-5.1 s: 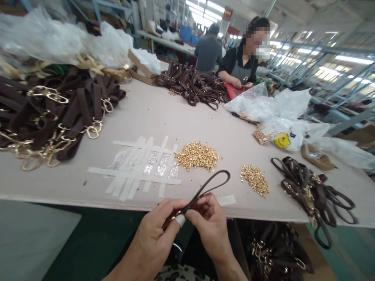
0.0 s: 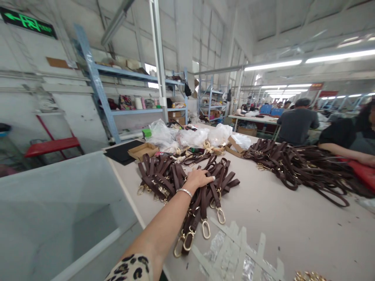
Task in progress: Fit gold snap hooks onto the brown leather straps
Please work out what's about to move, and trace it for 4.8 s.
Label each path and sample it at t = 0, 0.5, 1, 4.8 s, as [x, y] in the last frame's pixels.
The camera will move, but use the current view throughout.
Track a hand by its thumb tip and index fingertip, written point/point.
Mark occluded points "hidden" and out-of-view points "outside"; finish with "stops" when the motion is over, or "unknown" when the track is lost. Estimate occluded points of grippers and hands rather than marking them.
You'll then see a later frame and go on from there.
bunch of brown leather straps: [210, 191] [215, 204] [216, 211] [222, 208]
left hand: [208, 178]/[206, 173] [216, 189]/[214, 183] [222, 188]/[218, 178] outside/[163, 276]

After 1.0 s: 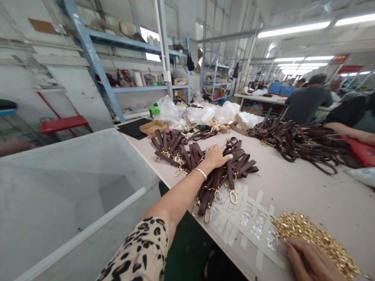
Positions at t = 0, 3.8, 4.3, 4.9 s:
brown leather strap with gold hook: hidden [198, 197] [206, 234] outside
left hand: [228, 155]/[226, 148] [185, 210]/[187, 208] [193, 269]/[198, 259] outside

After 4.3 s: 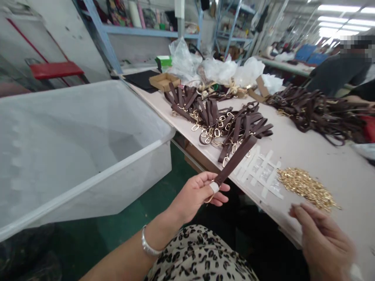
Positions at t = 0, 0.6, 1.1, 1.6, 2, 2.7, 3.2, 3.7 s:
brown leather strap with gold hook: [232, 165] [298, 201] [299, 208] [296, 203] [308, 211] [315, 206] [316, 205] [323, 216]
left hand: [222, 184]/[223, 181] [277, 213]/[287, 209] [287, 216]/[289, 206] [284, 215]/[298, 211] [278, 218]/[298, 214] [301, 210]/[294, 205] [309, 209]/[293, 202] [316, 223]/[302, 216]
right hand: [295, 208]/[301, 205] [277, 217]/[276, 214] [288, 223]/[290, 219] [285, 218]/[283, 217] [293, 218]/[299, 225] outside/[374, 240] outside/[369, 233] [360, 248]/[365, 251]

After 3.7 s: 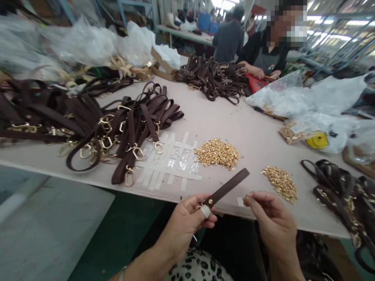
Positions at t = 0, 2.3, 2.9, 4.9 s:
brown leather strap with gold hook: [224, 190] hidden [233, 205] hidden

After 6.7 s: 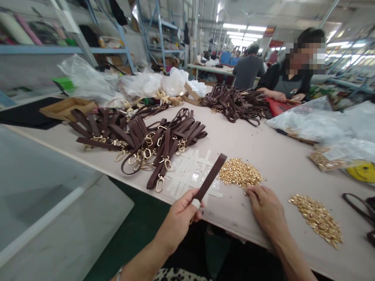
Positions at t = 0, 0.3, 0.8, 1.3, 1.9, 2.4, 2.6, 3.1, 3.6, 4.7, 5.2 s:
brown leather strap with gold hook: [209, 180] [200, 184] [205, 184] [214, 191] [224, 199] [234, 203] [244, 209] [243, 204] [236, 196] [248, 208] outside
left hand: [203, 203]/[206, 193] [194, 204]/[195, 187] [198, 202]/[205, 199] [213, 214]/[216, 209] [217, 223]/[228, 215] [218, 230]/[227, 213] [221, 239]/[234, 220] [226, 216]/[227, 205] [233, 223]/[230, 217] [233, 237]/[241, 222] unknown
right hand: [249, 191]/[247, 191] [249, 191]/[246, 190] [246, 195]/[243, 195] [232, 215]/[231, 211] [219, 222]/[217, 222] [227, 227]/[227, 227] [231, 231]/[234, 234] [297, 200]/[289, 195] [284, 204]/[283, 201] [238, 228]/[249, 208] [371, 240]/[369, 231]

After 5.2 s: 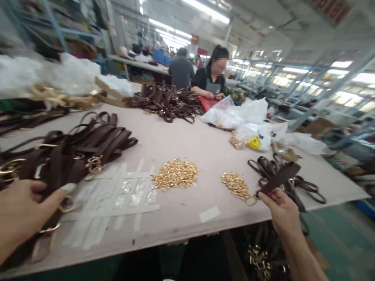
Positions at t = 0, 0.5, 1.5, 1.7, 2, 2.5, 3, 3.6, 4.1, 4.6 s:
brown leather strap with gold hook: hidden hidden [116, 215] [110, 224] [161, 219] [162, 217] [164, 215] [183, 218] [168, 211] [162, 209]
right hand: [260, 192]/[260, 185] [246, 184]/[245, 177] [187, 189]/[187, 189] [190, 192]/[191, 192] [187, 211]/[190, 209] [159, 249]/[159, 246] [155, 254]/[155, 255] [166, 252]/[176, 248] [226, 183]/[221, 180] [220, 187]/[219, 185]

